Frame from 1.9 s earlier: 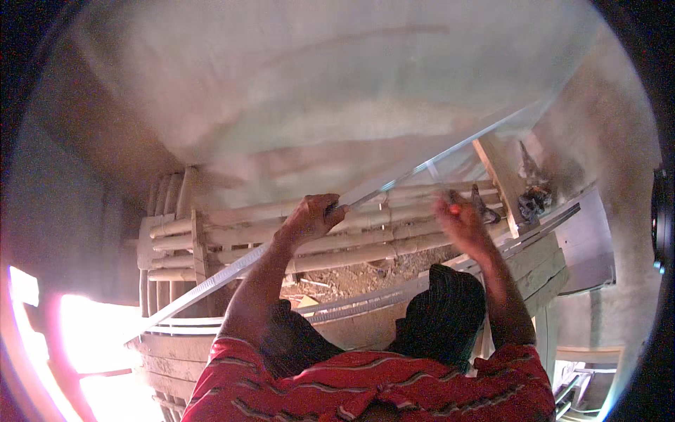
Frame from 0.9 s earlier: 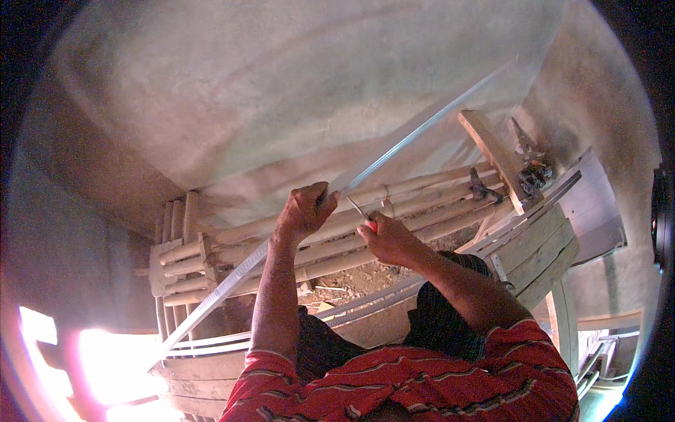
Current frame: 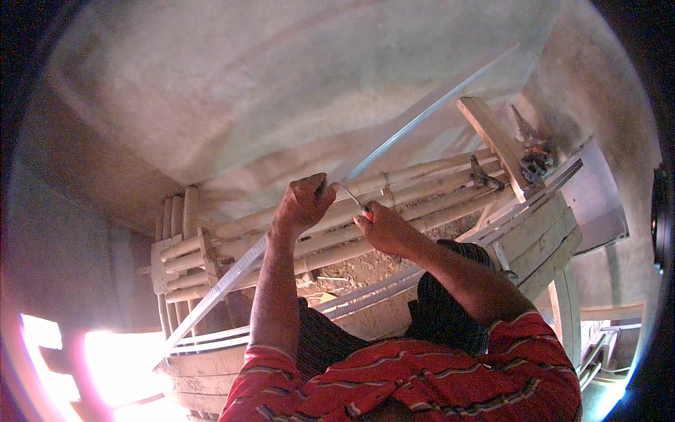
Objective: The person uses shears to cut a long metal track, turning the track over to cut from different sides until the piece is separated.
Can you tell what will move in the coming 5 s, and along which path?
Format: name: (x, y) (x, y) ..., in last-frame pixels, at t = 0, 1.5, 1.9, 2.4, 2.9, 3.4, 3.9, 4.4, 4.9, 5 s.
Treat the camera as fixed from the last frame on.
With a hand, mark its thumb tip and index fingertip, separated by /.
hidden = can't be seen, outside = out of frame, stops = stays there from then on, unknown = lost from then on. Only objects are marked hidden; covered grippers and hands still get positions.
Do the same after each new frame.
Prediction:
long silver metal track: (333, 181) (331, 188) (326, 187) (318, 186) (317, 181) (317, 181) (319, 181) (319, 189) (314, 178) (313, 179)
left hand: (334, 190)/(320, 190) (321, 203)/(318, 192) (324, 204)/(313, 195) (323, 199)/(308, 193) (319, 196)/(305, 188) (318, 197)/(306, 189) (323, 201)/(308, 193) (321, 208)/(308, 207) (318, 189)/(307, 183) (318, 191)/(305, 186)
right hand: (357, 219)/(370, 217) (356, 222)/(368, 218) (354, 220)/(363, 220) (354, 225)/(360, 222) (354, 221)/(363, 217) (346, 219)/(357, 212) (349, 218)/(359, 214) (351, 222)/(360, 218) (351, 220)/(358, 215) (353, 216)/(363, 213)

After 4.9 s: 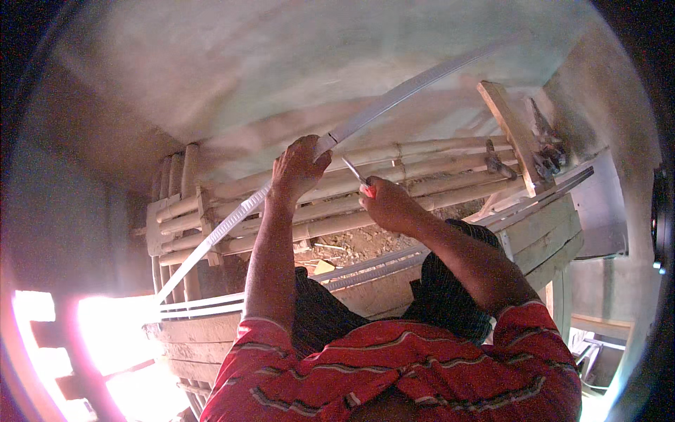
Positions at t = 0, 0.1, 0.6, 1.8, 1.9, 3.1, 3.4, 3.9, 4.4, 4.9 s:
right hand: (362, 194)/(370, 189) (365, 190)/(375, 187) (357, 187)/(368, 185) (357, 186)/(368, 184) (357, 186)/(368, 183) (356, 187)/(369, 185) (357, 178)/(367, 174) (358, 186)/(365, 176) (360, 188)/(373, 188) (355, 185)/(368, 182)

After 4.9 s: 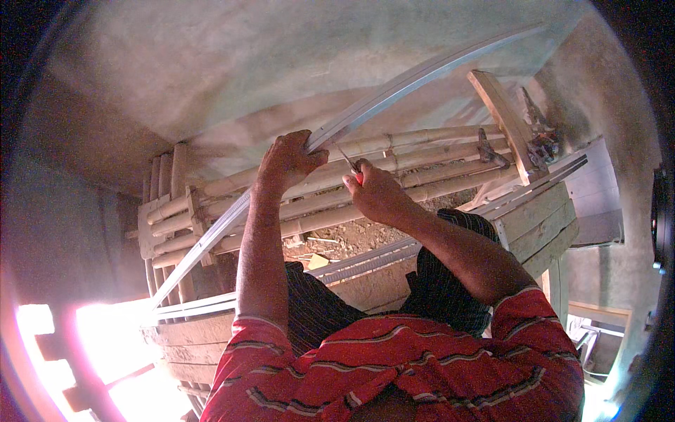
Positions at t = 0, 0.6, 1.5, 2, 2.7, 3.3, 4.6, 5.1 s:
long silver metal track: (319, 140) (319, 140) (319, 160) (301, 191) (232, 235) (230, 239) (220, 249) (216, 263)
red-handled shears: (353, 169) (355, 172) (380, 170) (401, 156) (345, 172) (343, 171) (387, 152) (426, 119)
left hand: (324, 155)/(307, 150) (323, 159)/(309, 153) (336, 170)/(321, 167) (336, 166)/(323, 172) (322, 158)/(324, 164) (323, 160)/(323, 164) (333, 180)/(320, 156) (354, 188)/(338, 165)
right hand: (347, 179)/(360, 175) (350, 182)/(359, 174) (393, 187)/(397, 179) (405, 176)/(412, 169) (337, 189)/(347, 186) (333, 192)/(349, 183) (362, 168)/(380, 167) (403, 142)/(404, 137)

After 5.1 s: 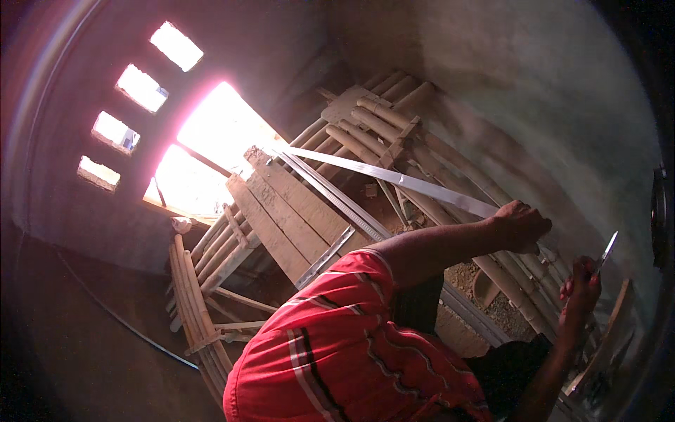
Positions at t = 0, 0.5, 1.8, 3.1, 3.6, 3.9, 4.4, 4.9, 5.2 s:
long silver metal track: (406, 181) (386, 201) (387, 210) (522, 250) (568, 260) (587, 273) (594, 289) (603, 284) (602, 268)
red-handled shears: (599, 264) (560, 255) (530, 248) (637, 287) (575, 287) (596, 274) (616, 313) (640, 313) hidden
left hand: (533, 251)/(539, 228) (493, 266)/(492, 252) (347, 181)/(349, 187) (432, 208)/(443, 202) (444, 218)/(453, 228) (485, 237)/(497, 248) (519, 236)/(529, 244) (517, 222)/(527, 224) (539, 234)/(539, 213)
right hand: (579, 261)/(580, 259) (543, 263)/(544, 259) (505, 267)/(509, 259) (623, 301)/(623, 289) (569, 295)/(572, 291) (598, 283)/(590, 263) (629, 304)/(624, 302) unknown

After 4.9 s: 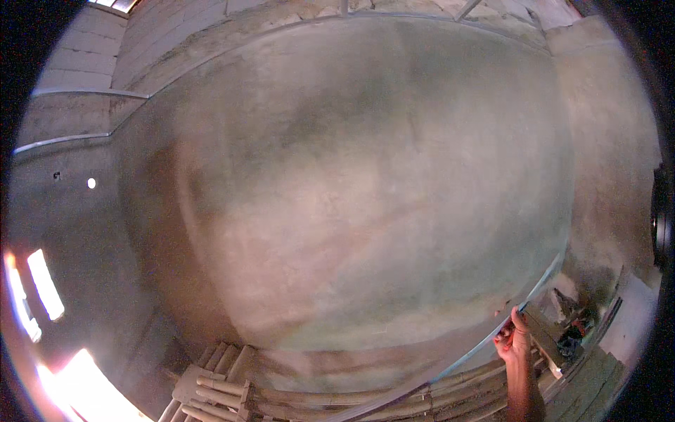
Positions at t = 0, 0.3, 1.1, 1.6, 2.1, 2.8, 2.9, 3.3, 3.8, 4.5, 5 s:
long silver metal track: (448, 371) (440, 368) (496, 313) outside hidden hidden hidden hidden hidden hidden hidden
red-handled shears: (506, 329) (507, 323) (515, 305) (625, 263) (646, 200) hidden hidden hidden hidden hidden hidden
left hand: (355, 406)/(365, 401) (373, 400)/(367, 390) (380, 417)/(377, 400) outside unknown
right hand: (518, 307)/(511, 314) (508, 312)/(505, 320) (496, 303)/(503, 317) (619, 278)/(611, 294) (642, 178)/(640, 198) unknown

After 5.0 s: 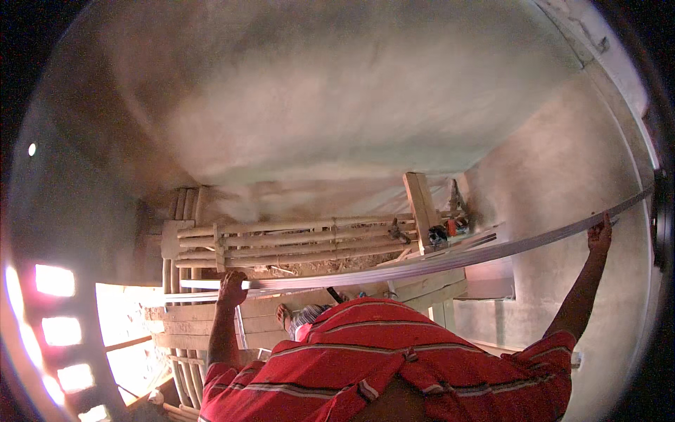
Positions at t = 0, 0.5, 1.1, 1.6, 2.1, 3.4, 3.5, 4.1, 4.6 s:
long silver metal track: (411, 270) (426, 272) (484, 250) (506, 237) (504, 251) (548, 281) (546, 286) (541, 366) (535, 382)
red-handled shears: (604, 224) (553, 253) (408, 286) (461, 265) (495, 281) (457, 337) (456, 341) outside (397, 420)
left hand: (250, 290)/(246, 278) (280, 304)/(278, 287) (347, 294)/(340, 273) (316, 291)/(319, 275) (315, 295)/(323, 288) (520, 299)/(507, 300) (519, 304)/(505, 306) (507, 393)/(494, 390) (493, 415)/(492, 402)
right hand: (607, 210)/(601, 213) (554, 246)/(549, 249) (392, 275)/(397, 280) (443, 252)/(442, 253) (477, 268)/(473, 266) (431, 325)/(442, 320) (433, 330)/(443, 325) (426, 421)/(429, 410) (394, 415)/(393, 408)

